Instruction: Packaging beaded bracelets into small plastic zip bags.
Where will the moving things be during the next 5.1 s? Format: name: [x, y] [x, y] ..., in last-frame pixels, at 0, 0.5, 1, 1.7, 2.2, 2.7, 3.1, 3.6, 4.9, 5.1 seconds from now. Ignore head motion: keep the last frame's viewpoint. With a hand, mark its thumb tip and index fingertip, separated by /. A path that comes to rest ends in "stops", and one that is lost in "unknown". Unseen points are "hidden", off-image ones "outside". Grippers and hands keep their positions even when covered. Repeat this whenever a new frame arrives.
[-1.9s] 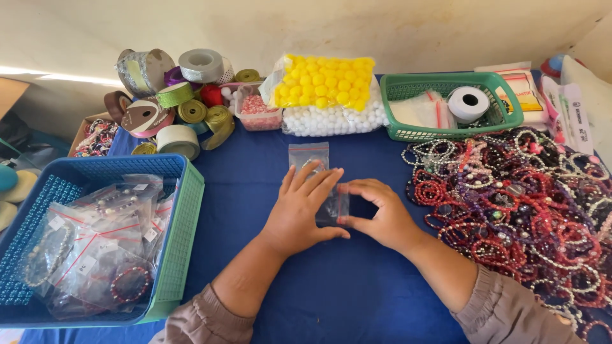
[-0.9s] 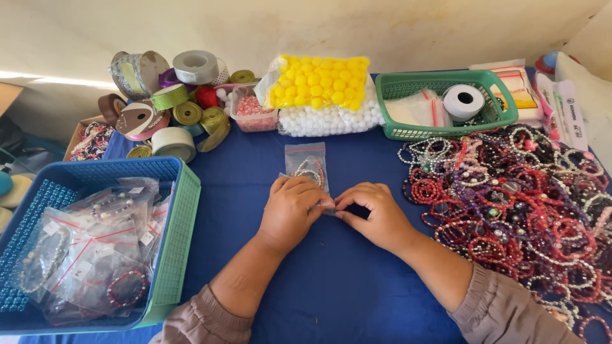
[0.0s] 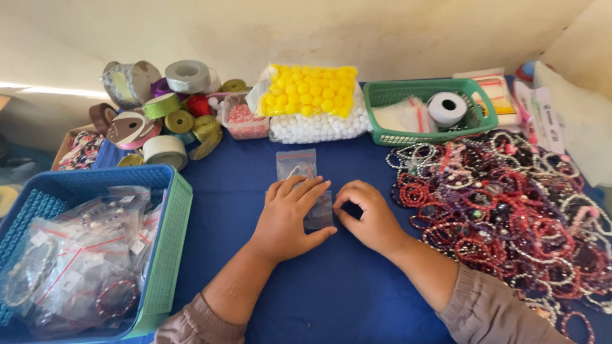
small clear zip bag: [308, 210] [302, 222] stops
beaded bracelet with pink charm: hidden hidden hidden hidden [495, 151] [494, 151] [494, 149] [445, 158] [325, 214] [326, 216]
left hand: [331, 231]/[326, 183] [341, 232]/[341, 197] [405, 228]/[410, 208] [491, 181]/[503, 162] [489, 166]/[484, 148] [486, 164]/[485, 157] [487, 156]/[485, 153] [440, 164]/[439, 159] [326, 207]/[322, 204] [327, 205]/[322, 204]
right hand: [338, 212]/[340, 205] [346, 208]/[350, 202] [417, 185]/[421, 180] [498, 157]/[506, 151] [492, 161]/[497, 153] [495, 159]/[503, 153] [503, 152]/[504, 146] [453, 157]/[454, 149] [337, 216]/[333, 202] [335, 214]/[338, 205]

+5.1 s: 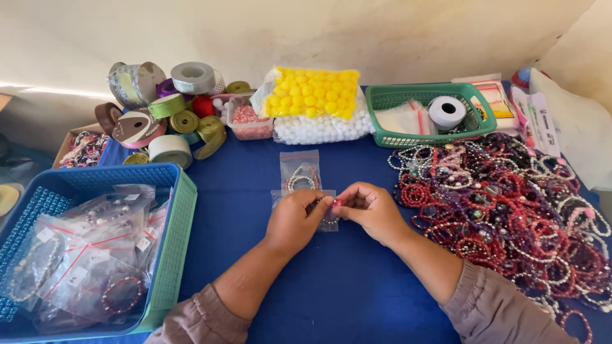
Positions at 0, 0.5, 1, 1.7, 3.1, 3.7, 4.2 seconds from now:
beaded bracelet with pink charm: [328, 211] [329, 209] [331, 198] [339, 199] [337, 201] [331, 200] [337, 207]
left hand: [329, 200]/[324, 200] [334, 206]/[330, 200] [335, 203]/[330, 192] [335, 205]/[340, 196] [336, 202]/[341, 188] [325, 197]/[328, 189] [331, 204]/[338, 191]
right hand: [337, 210]/[339, 201] [343, 201]/[339, 199] [346, 201]/[344, 194] [338, 208]/[342, 201] [347, 199]/[345, 200] [346, 201]/[344, 188] [344, 204]/[340, 190]

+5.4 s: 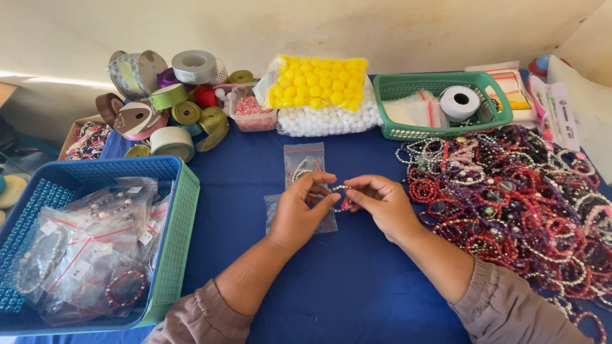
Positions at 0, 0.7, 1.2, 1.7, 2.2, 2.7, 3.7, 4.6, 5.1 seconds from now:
small clear zip bag: [302, 213] [311, 208] [312, 206] [318, 199] [318, 199] [326, 202] [336, 202] [336, 212] [331, 224]
beaded bracelet with pink charm: [340, 198] [348, 185] [348, 185] [343, 190] [340, 196] [334, 198] [342, 195] [338, 233] [333, 241]
left hand: [338, 197]/[334, 180] [341, 238]/[327, 170] [334, 233]/[324, 185] [345, 221]/[329, 174] [343, 219]/[330, 173] [350, 221]/[336, 180] [329, 187]/[328, 178] [329, 191]/[330, 190] [336, 197]/[339, 193]
right hand: [351, 193]/[347, 184] [362, 183]/[361, 174] [361, 182]/[360, 174] [356, 188]/[356, 176] [353, 190]/[351, 186] [354, 192]/[348, 182] [355, 190]/[359, 173] [360, 184]/[355, 189] [348, 195]/[344, 196]

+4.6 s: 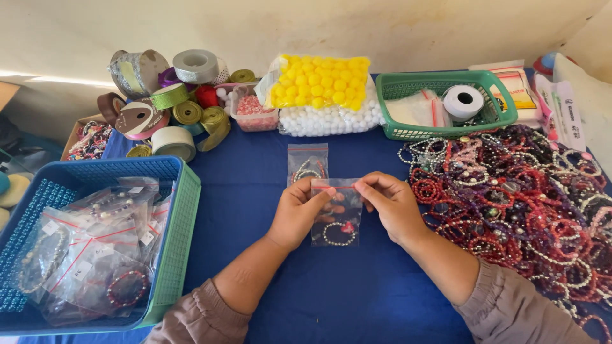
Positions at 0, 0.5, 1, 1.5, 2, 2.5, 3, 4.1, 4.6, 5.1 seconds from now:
small clear zip bag: [336, 213] [331, 225] [332, 225] [338, 222] [338, 222] [342, 220] [346, 223] [352, 223] [353, 223] [343, 220]
beaded bracelet with pink charm: [339, 233] [334, 241] [335, 241] [341, 239] [341, 238] [346, 236] [349, 237] [357, 237] [357, 236] [346, 234]
right hand: [361, 184]/[357, 189] [349, 195]/[345, 196] [350, 196]/[348, 198] [351, 193]/[347, 190] [350, 196]/[344, 196] [353, 194]/[351, 193] [350, 197]/[347, 193] stops

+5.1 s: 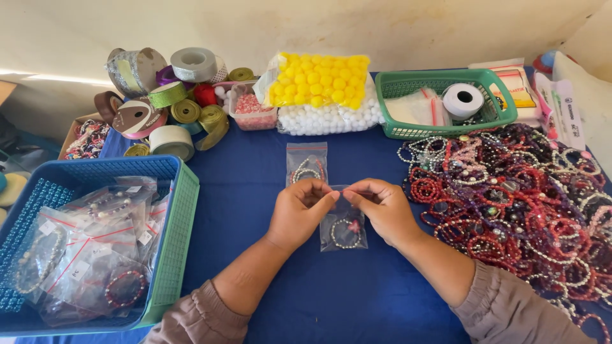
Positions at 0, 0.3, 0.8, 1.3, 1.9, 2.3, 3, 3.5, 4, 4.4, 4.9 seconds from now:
small clear zip bag: [342, 219] [340, 219] [338, 221] [334, 223] [330, 221] [323, 208] [326, 183] [330, 179] [332, 172] [332, 178] [330, 171]
beaded bracelet with pink charm: [346, 233] [343, 234] [341, 234] [336, 237] [332, 236] [325, 225] [336, 190] [336, 189] [335, 186] hidden hidden
left hand: [335, 196]/[332, 196] [333, 194]/[335, 193] [335, 195]/[335, 194] [337, 196]/[339, 194] [338, 195]/[339, 192] [325, 183]/[328, 181] [322, 196]/[312, 168] [323, 201]/[326, 178] [325, 203]/[322, 176] [352, 205]/[352, 181] [415, 139]/[419, 130]
right hand: [349, 196]/[345, 192] [348, 196]/[342, 193] [349, 195]/[344, 190] [348, 196]/[344, 195] [350, 194]/[346, 189] [344, 203]/[347, 188] [352, 191]/[347, 181] [351, 200]/[343, 178] [351, 200]/[345, 176] [367, 198]/[365, 176] [432, 135]/[434, 126]

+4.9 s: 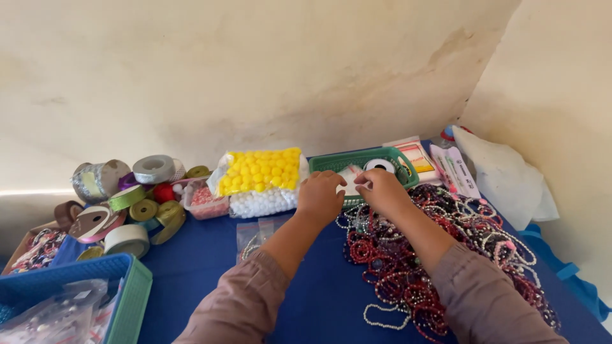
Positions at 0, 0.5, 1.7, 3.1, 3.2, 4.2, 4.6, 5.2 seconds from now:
small clear zip bag: hidden [350, 181] [353, 178] [285, 277] [283, 279] [281, 267] stops
left hand: [341, 194]/[343, 186] [342, 181]/[347, 175] [347, 172]/[347, 171] [279, 254]/[282, 248] [275, 256]/[279, 250] [282, 259]/[282, 257] stops
right hand: [356, 189]/[358, 182] [359, 181]/[356, 172] [358, 173]/[357, 167] [305, 254]/[301, 257] [302, 256]/[299, 260] [291, 259]/[291, 259] stops

